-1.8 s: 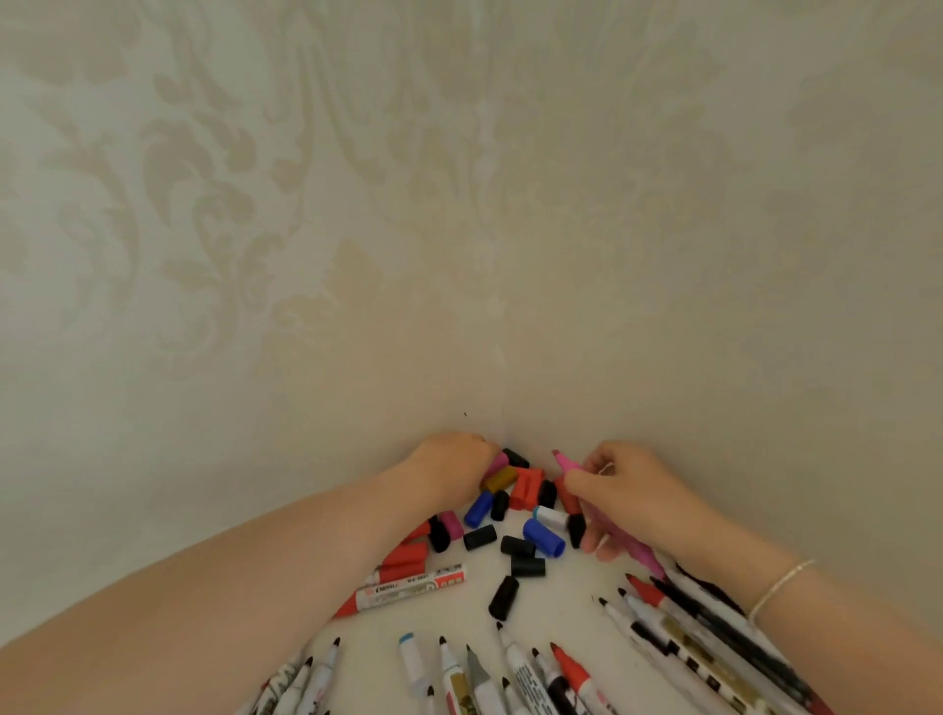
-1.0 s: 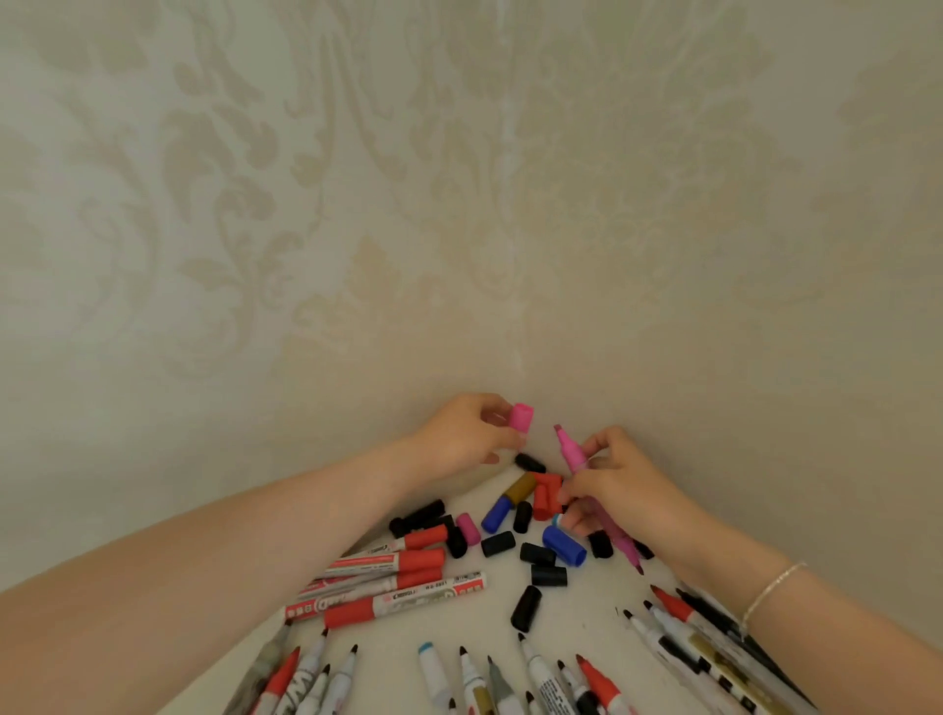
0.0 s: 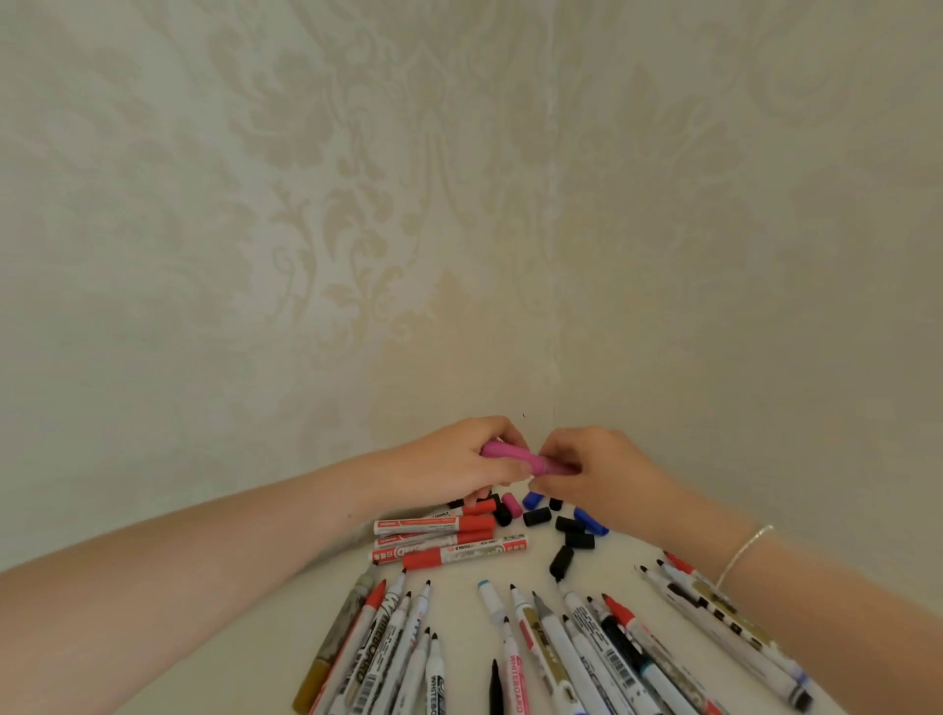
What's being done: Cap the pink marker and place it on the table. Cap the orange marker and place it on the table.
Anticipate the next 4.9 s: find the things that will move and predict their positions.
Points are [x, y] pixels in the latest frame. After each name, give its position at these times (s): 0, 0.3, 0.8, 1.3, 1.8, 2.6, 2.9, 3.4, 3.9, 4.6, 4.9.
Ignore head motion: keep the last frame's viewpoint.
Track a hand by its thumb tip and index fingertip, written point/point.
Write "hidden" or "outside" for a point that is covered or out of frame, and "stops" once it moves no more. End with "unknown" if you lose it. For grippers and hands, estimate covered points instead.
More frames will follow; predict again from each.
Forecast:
pink double-ended marker: [554, 467] [541, 483] [567, 450] [585, 437] [593, 415] [579, 412] [565, 413] [547, 436] [537, 447] [434, 495] [449, 499]
large pink cap: [501, 450] [503, 461] [552, 397] [598, 392] [643, 392] [639, 402] [620, 397] hidden hidden [476, 489] [486, 490]
small pink cap: [511, 504] [511, 504] [511, 504] [500, 469] [487, 430] [497, 429] [507, 433] [508, 441] [497, 454] hidden hidden
left hand: [534, 468]/[532, 462] [541, 470]/[526, 471] [513, 388]/[510, 387] [513, 491]/[521, 489] [494, 407]/[505, 421] [498, 422]/[515, 430] [511, 429]/[526, 436] [518, 429]/[523, 449] [511, 445]/[517, 462] [431, 491]/[417, 482] [430, 489]/[427, 488]
right hand: [528, 479]/[535, 474] [515, 491]/[542, 505] [543, 430]/[549, 433] [578, 414]/[584, 412] [596, 400]/[617, 391] [585, 400]/[611, 395] [569, 402]/[596, 391] [541, 438]/[537, 428] [533, 447]/[536, 439] [579, 502]/[555, 494] [545, 505]/[527, 498]

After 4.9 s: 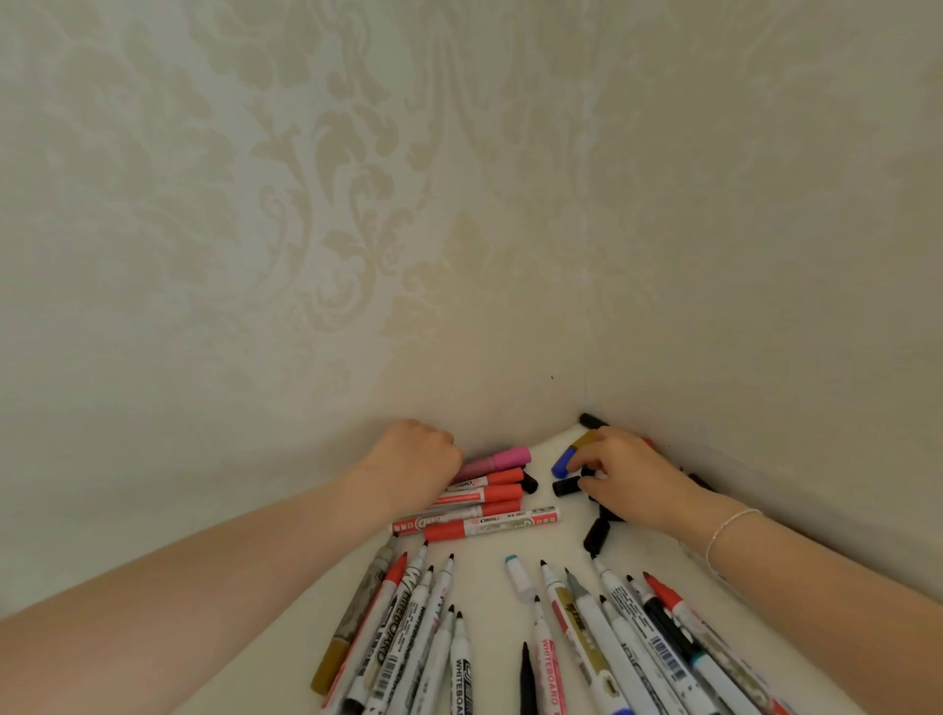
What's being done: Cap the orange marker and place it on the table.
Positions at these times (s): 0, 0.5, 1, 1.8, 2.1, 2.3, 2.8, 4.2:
pink double-ended marker: [471, 469] [489, 457] stops
orange marker with white lettered barrel: [713, 643] [713, 643] [739, 658] [693, 501] [689, 493] [697, 490] [691, 474] [647, 438]
orange cap: [608, 452] [608, 452] [608, 452] [605, 449] [616, 444] [622, 438] [616, 393] [626, 430]
left hand: [451, 458]/[448, 456] [571, 512]/[572, 508] [586, 480]/[586, 467] [607, 444]/[604, 445] [614, 441]/[607, 445] [616, 444]/[611, 450] [615, 385]/[623, 390] [636, 422]/[630, 435]
right hand: [577, 474]/[557, 467] [630, 532]/[631, 519] [673, 605]/[669, 561] [670, 473]/[663, 466] [664, 464]/[660, 462] [660, 462]/[662, 460] [645, 432]/[642, 428] [628, 435]/[636, 443]

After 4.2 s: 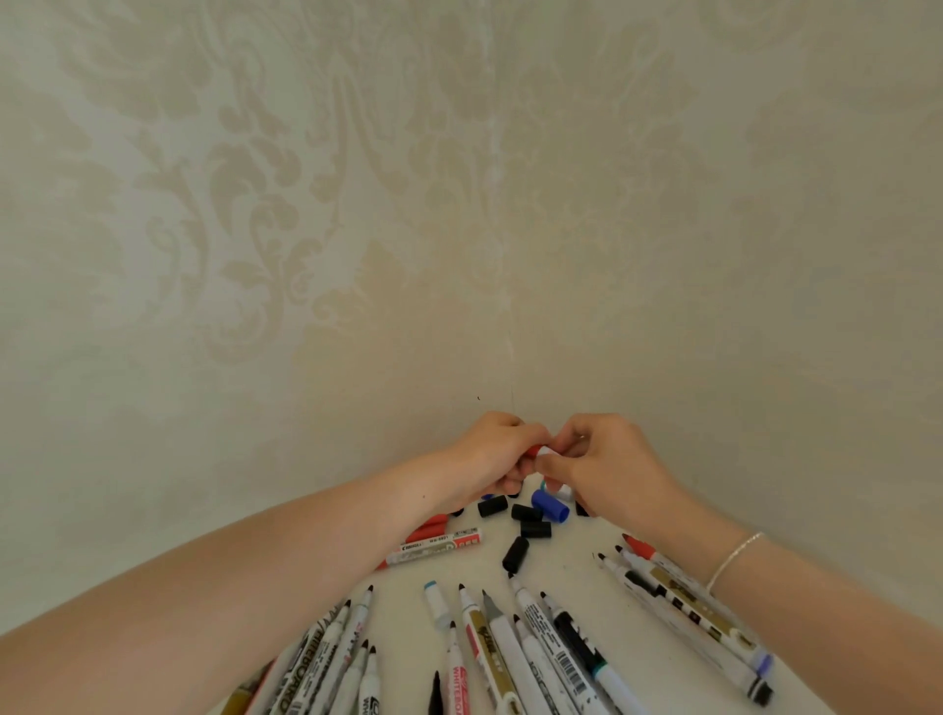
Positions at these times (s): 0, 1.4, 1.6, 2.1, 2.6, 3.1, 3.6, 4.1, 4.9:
orange marker with white lettered barrel: [548, 457] [403, 494] [408, 492] [396, 497] [385, 502] stops
orange cap: [530, 450] hidden hidden hidden [340, 519] stops
orange marker with striped barrel: [678, 575] [678, 575] [696, 592] [637, 506] [642, 493] [615, 485] [580, 484] [576, 479] [536, 480]
orange cap: [548, 466] [548, 466] [548, 466] [548, 466] [549, 454] [533, 434] [528, 472] [528, 471] hidden
white marker with black band: [684, 627] [684, 627] [661, 654] [622, 660] stops
left hand: [547, 441]/[540, 453] [387, 494]/[377, 493] [399, 480]/[389, 481] [537, 454]/[541, 446] [547, 453]/[542, 469] [536, 446]/[541, 430] [537, 482]/[553, 474] [562, 450]/[549, 465] [504, 475]/[511, 472]
right hand: [538, 454]/[546, 461] [651, 536]/[664, 539] [636, 530]/[654, 531] [607, 459]/[603, 453] [609, 452]/[596, 446] [590, 478]/[568, 441] [558, 490]/[548, 471] [546, 473]/[554, 501] [540, 493]/[522, 478]

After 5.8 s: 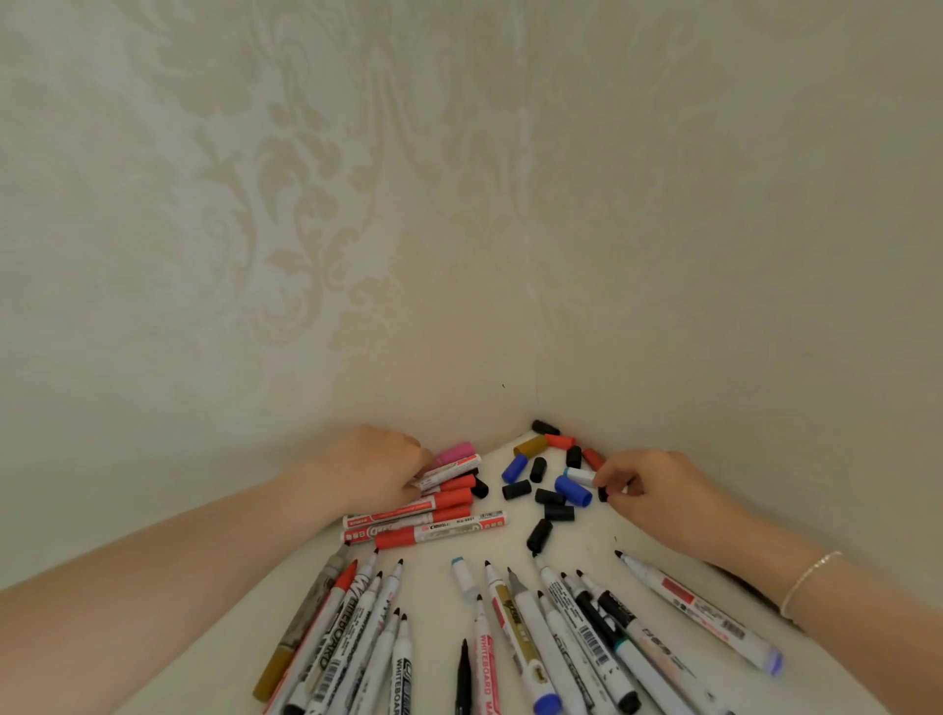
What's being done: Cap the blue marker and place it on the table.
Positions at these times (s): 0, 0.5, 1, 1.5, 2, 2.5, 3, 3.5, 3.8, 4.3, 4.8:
orange marker with striped barrel: [442, 473] [467, 464] hidden hidden hidden hidden hidden hidden hidden hidden hidden
blue marker with white and gold barrel: [701, 612] [700, 612] [655, 513] [656, 483] [659, 494] [644, 491] [607, 476] [576, 464] [560, 468] [564, 486] [687, 552]
large blue cap: [573, 491] [573, 491] [573, 491] [577, 490] [597, 507] [564, 441] [550, 458] [520, 453] [507, 462] [525, 481] [646, 523]
left hand: [424, 473]/[423, 461] [477, 457]/[472, 446] [526, 450]/[526, 440] [578, 487]/[583, 477] [596, 508]/[590, 495] [564, 454]/[568, 436] [548, 459]/[560, 455] [521, 453]/[538, 454] [543, 443]/[554, 466] [551, 454]/[550, 479] [554, 472]/[559, 468]
right hand: [616, 489]/[587, 481] [645, 565]/[645, 540] [618, 487]/[609, 482] [629, 456]/[609, 471] [632, 465]/[624, 479] [618, 472]/[607, 472] [606, 487]/[581, 461] [570, 482]/[551, 453] [552, 482]/[537, 457] [532, 491]/[547, 486] [669, 538]/[681, 528]

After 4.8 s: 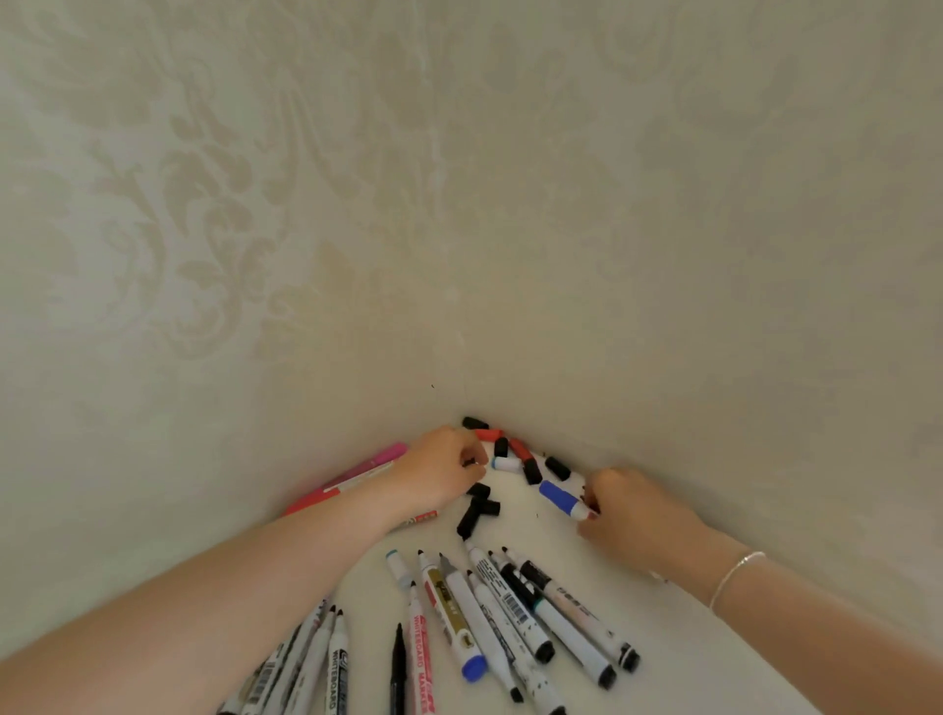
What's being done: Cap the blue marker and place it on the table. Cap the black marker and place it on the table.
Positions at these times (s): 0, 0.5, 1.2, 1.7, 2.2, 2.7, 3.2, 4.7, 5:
blue marker with white and gold barrel: [592, 517] [613, 557] stops
large blue cap: [558, 497] [563, 520] stops
black marker with red end: [643, 531] [643, 531] [630, 540] [582, 451] [570, 445] [567, 454] [580, 462] [557, 428] [554, 422]
dark red cap: [519, 448] [519, 448] [519, 448] [519, 448] [519, 448] [526, 451] [522, 452] [508, 421] [518, 417]
left hand: [479, 462]/[485, 458] [484, 484]/[484, 473] [577, 523]/[571, 504] [494, 448]/[516, 440] [492, 430]/[512, 422] [519, 448]/[538, 446] [520, 451]/[531, 446] [526, 413]/[535, 427] [542, 395]/[525, 415]
right hand: [580, 509]/[590, 500] [667, 471]/[650, 481] [612, 516]/[617, 507] [572, 441]/[575, 458] [575, 455]/[564, 456] [563, 461]/[565, 459] [571, 463]/[564, 460] [534, 429]/[529, 432] [520, 417]/[524, 412]

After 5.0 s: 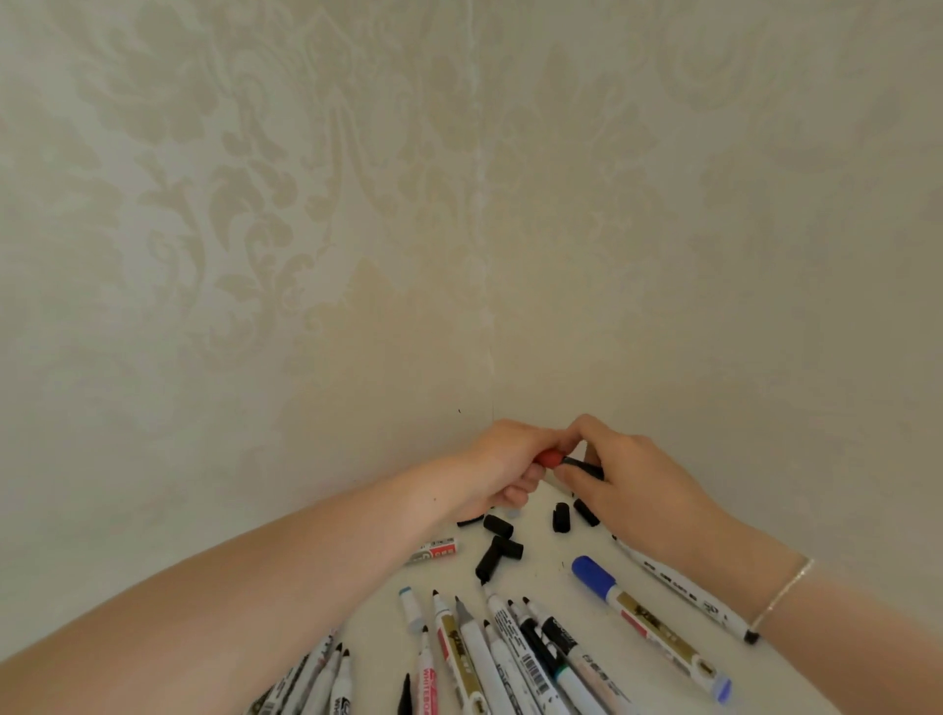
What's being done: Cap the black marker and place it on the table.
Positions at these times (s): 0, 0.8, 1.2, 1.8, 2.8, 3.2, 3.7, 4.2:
black marker with red end: [589, 469] [638, 573] [648, 601] stops
dark red cap: [550, 458] [606, 556] stops
black marker with white barrel: [687, 590] [687, 590] [687, 590] [690, 596] [637, 518] [619, 520] [613, 489] [639, 557]
black cap: [561, 517] [561, 517] [561, 517] [561, 517] [568, 487] [568, 481] [568, 472] [602, 538]
left hand: [576, 436]/[557, 456] [580, 505]/[587, 506] [559, 501]/[571, 503] [544, 502]/[550, 501] [570, 500]/[582, 477] [583, 503]/[596, 497] [591, 452]/[589, 474] [560, 488]/[567, 492]
right hand: [552, 460]/[556, 453] [614, 570]/[636, 576] [703, 533]/[684, 539] [655, 559]/[663, 559] [619, 521]/[625, 515] [600, 521]/[593, 514] [593, 486]/[574, 473] [632, 549]/[639, 549]

